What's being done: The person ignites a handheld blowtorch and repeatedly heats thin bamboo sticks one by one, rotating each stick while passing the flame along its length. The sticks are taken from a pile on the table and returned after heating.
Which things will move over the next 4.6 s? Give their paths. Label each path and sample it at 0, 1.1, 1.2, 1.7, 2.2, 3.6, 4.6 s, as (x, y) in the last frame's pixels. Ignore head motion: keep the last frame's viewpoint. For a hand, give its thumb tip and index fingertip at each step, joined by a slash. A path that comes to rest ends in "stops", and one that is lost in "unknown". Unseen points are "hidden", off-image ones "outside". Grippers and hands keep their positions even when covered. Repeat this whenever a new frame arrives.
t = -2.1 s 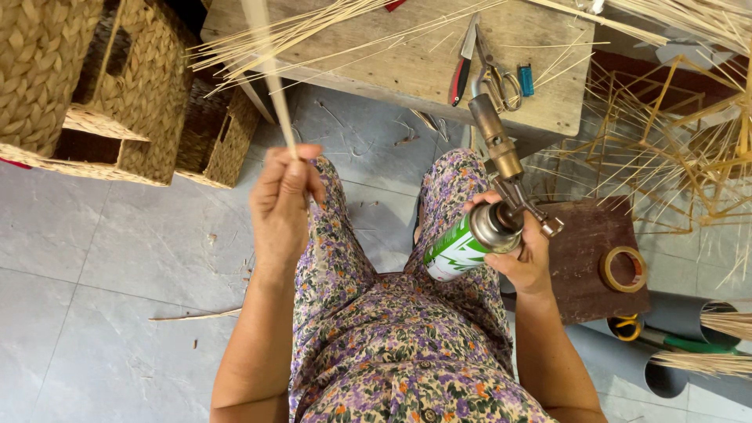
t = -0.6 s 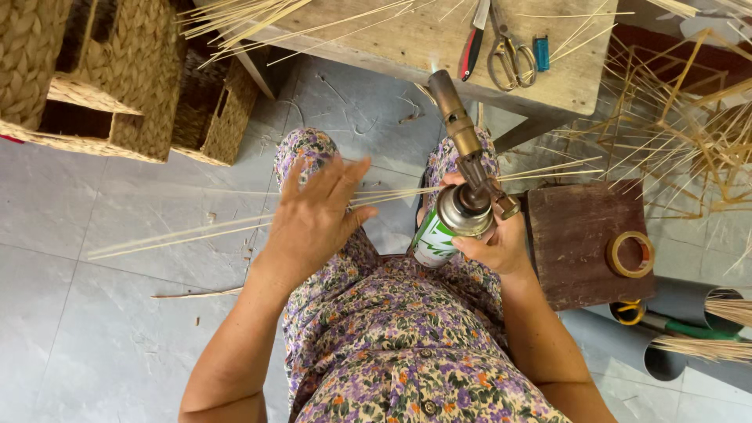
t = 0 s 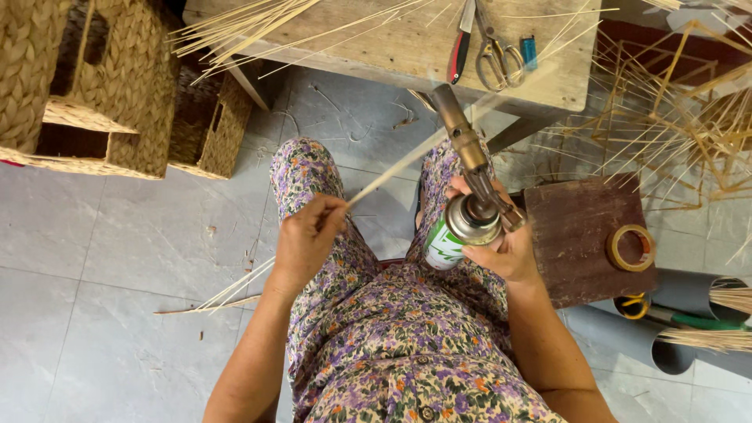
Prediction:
blowtorch with green and white gas canister: (474, 214) (521, 207) (529, 205) (474, 239) (524, 215) (502, 223) (512, 218)
small bunch of thin bamboo sticks: (362, 194) (362, 155) (362, 154) (363, 143) (364, 151) (367, 158) (365, 149)
left hand: (341, 210)/(343, 206) (314, 204)/(313, 197) (314, 204)/(311, 197) (313, 199)/(311, 193) (314, 204)/(314, 197) stops
right hand: (467, 247)/(468, 182) (511, 242)/(518, 179) (520, 239)/(525, 177) (477, 281)/(462, 221) (512, 252)/(515, 189) (498, 262)/(497, 191) (507, 256)/(503, 190)

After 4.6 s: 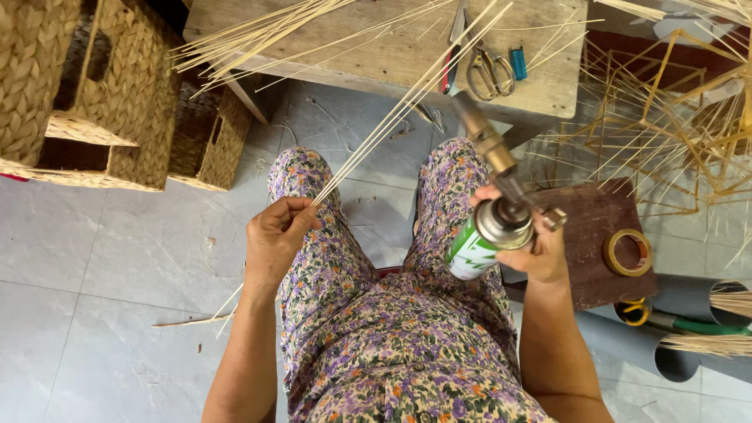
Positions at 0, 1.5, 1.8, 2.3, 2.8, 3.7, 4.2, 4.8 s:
blowtorch with green and white gas canister: (503, 217) (476, 234) (501, 220) (464, 237) (465, 241) (554, 204) (522, 202) (529, 185)
small bunch of thin bamboo sticks: (360, 155) (365, 151) (365, 150) (368, 152) (367, 150) (360, 123) (423, 68) (435, 60)
left hand: (313, 209)/(315, 204) (322, 203)/(328, 201) (323, 204)/(328, 202) (323, 204)/(330, 200) (324, 205)/(330, 201) (322, 165)/(326, 155) (426, 68)/(437, 57) (445, 73)/(451, 56)
right hand: (499, 255)/(493, 191) (482, 273)/(463, 208) (498, 257)/(488, 198) (472, 278)/(447, 220) (474, 285)/(452, 218) (541, 234)/(556, 175) (510, 234)/(517, 179) (521, 209)/(526, 165)

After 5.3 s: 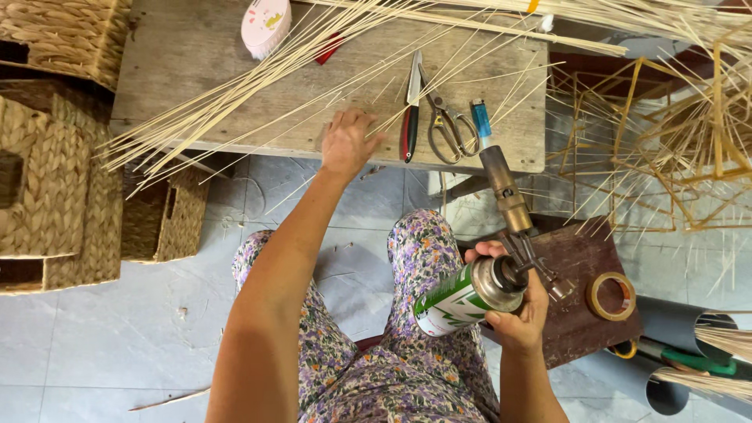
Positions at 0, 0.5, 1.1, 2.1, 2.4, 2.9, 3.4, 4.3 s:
blowtorch with green and white gas canister: (499, 278) (490, 278) (482, 283) (478, 280) (477, 288) (477, 316) (485, 344) (464, 370)
pair of thin bamboo sticks: hidden hidden hidden (283, 102) (266, 90) (271, 147) (302, 228) (313, 245)
left hand: (380, 136)/(371, 118) (288, 105)/(282, 103) (296, 101)/(293, 102) (287, 99)/(277, 93) (263, 93)/(265, 84) (255, 173)/(253, 166) (257, 289)/(255, 277) (261, 320)/(257, 313)
right hand: (492, 313)/(495, 249) (483, 312)/(484, 252) (474, 319)/(476, 256) (471, 317)/(473, 251) (469, 326)/(470, 259) (473, 358)/(471, 284) (479, 383)/(481, 312) (467, 412)/(448, 339)

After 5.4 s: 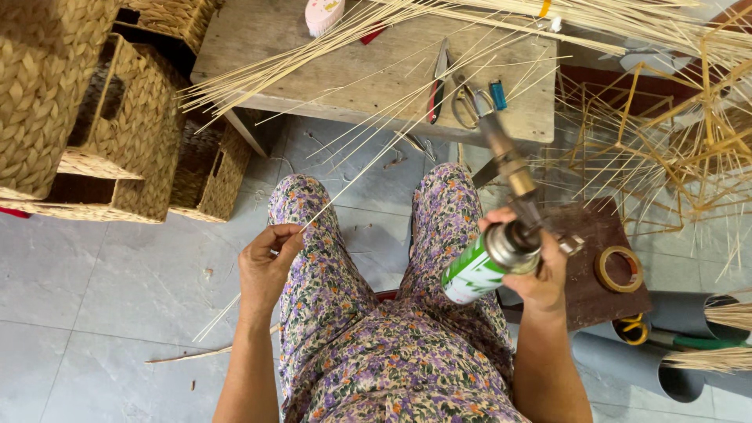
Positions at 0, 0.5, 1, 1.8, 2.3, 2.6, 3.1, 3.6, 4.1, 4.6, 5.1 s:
blowtorch with green and white gas canister: (512, 241) (504, 233) (463, 266) (476, 240) (475, 238) (446, 259) (493, 227) (503, 214) (475, 216) (438, 212) (447, 188)
pair of thin bamboo sticks: (356, 177) (357, 177) (360, 171) (368, 162) (366, 146) (368, 146) (360, 150) (344, 142) (260, 187) (282, 192) (326, 182)
left hand: (300, 237)/(298, 229) (303, 235)/(303, 228) (309, 230)/(309, 224) (310, 225)/(312, 218) (316, 191)/(319, 181) (324, 183)/(326, 173) (316, 188)/(318, 178) (304, 179)/(304, 173) (239, 185)/(225, 189) (356, 194)/(354, 193) (351, 196)/(359, 182)
right hand: (506, 276)/(506, 216) (501, 268)/(499, 209) (473, 305)/(450, 249) (476, 276)/(466, 217) (471, 271)/(466, 213) (449, 294)/(433, 239) (486, 256)/(489, 204) (489, 243)/(499, 190) (466, 247)/(474, 186) (434, 246)/(433, 189) (441, 216)/(440, 169)

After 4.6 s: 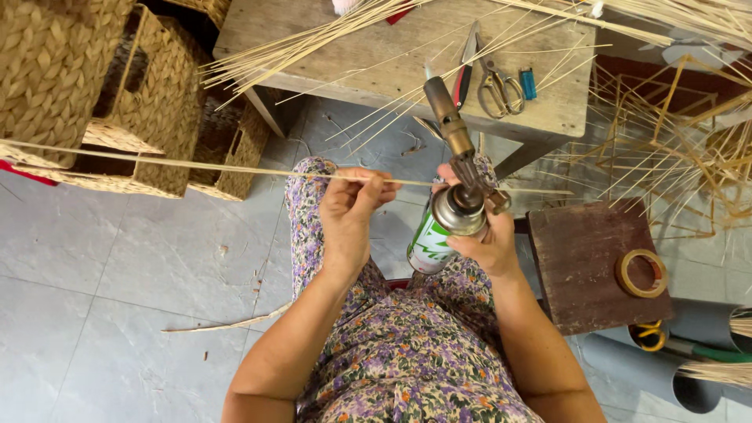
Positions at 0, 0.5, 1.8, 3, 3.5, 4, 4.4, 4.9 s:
blowtorch with green and white gas canister: (458, 204) (469, 179) (490, 214) (490, 189) (502, 185) (533, 162) (479, 187) (524, 150)
pair of thin bamboo sticks: (300, 175) (345, 167) (384, 149) (362, 141) (361, 142) (354, 146) (360, 122) (372, 117)
left hand: (375, 181)/(373, 180) (370, 182)/(379, 169) (372, 171)/(384, 169) (338, 175)/(349, 175) (331, 178)/(343, 177) (315, 183)/(329, 183) (325, 155)/(337, 154) (337, 144)/(348, 149)
right hand: (452, 239)/(455, 180) (461, 209)/(463, 159) (481, 243)/(494, 177) (477, 199)/(482, 171) (488, 191)/(494, 164) (520, 161)/(533, 135) (469, 207)/(471, 167) (507, 152)/(516, 130)

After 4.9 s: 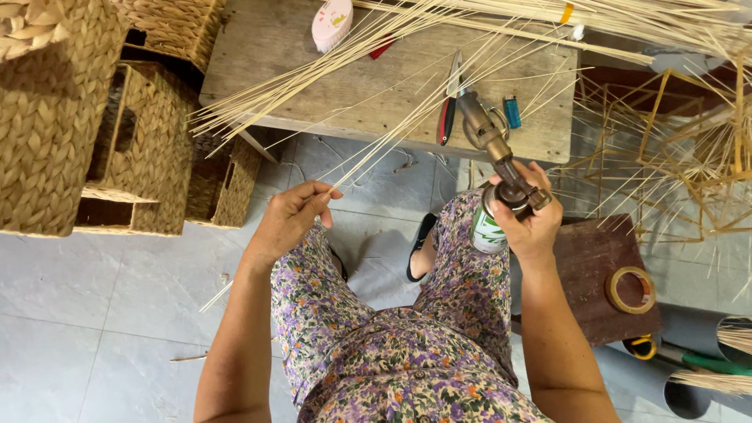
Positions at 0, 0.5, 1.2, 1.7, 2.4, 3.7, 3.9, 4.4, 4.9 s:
blowtorch with green and white gas canister: (508, 196) (512, 190) (470, 212) (520, 195) (520, 195) (495, 194) (470, 209) (530, 175) (525, 183)
pair of thin bamboo sticks: (358, 166) (356, 174) (367, 151) (360, 115) (425, 111) hidden hidden hidden hidden
single thin bamboo stick: (367, 99) (367, 99) (367, 99) (367, 99) (367, 99) (346, 152) (337, 160) (340, 182) (341, 179)
left hand: (326, 195)/(337, 197) (320, 205)/(330, 205) (345, 172)/(354, 171) (360, 120)/(364, 108) (431, 104)/(430, 89) (315, 181)/(316, 174) (307, 192)/(309, 186) (309, 207)/(311, 201) (308, 207)/(310, 200)
right hand: (491, 198)/(499, 175) (498, 192)/(513, 164) (457, 223)/(462, 193) (510, 196)/(531, 167) (510, 199)/(524, 172) (481, 204)/(497, 168) (458, 224)/(464, 190) (516, 177)/(534, 147) (512, 192)/(525, 158)

